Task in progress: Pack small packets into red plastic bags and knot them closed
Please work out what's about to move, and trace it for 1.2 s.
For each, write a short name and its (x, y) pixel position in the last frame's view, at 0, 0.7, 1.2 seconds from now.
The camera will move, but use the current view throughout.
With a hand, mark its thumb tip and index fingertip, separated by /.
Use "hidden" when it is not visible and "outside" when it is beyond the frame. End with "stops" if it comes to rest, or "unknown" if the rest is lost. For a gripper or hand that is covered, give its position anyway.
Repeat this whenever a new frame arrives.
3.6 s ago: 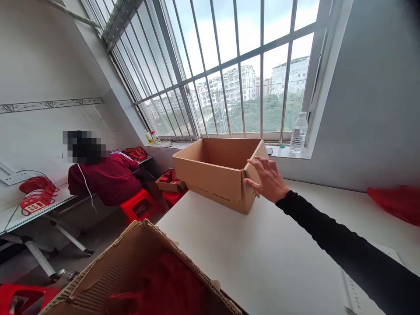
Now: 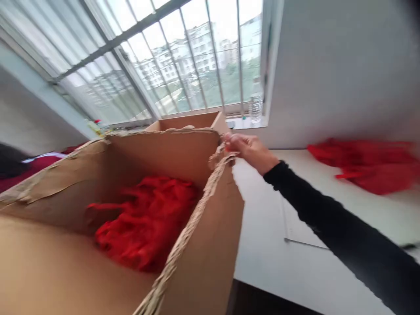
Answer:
large torn cardboard box: (125, 223) (248, 150) (248, 150)
crumpled red plastic bag: (377, 178) (358, 165) (337, 182)
right hand: (225, 140)/(224, 149) (373, 159)/(381, 156) (360, 179)/(359, 174)

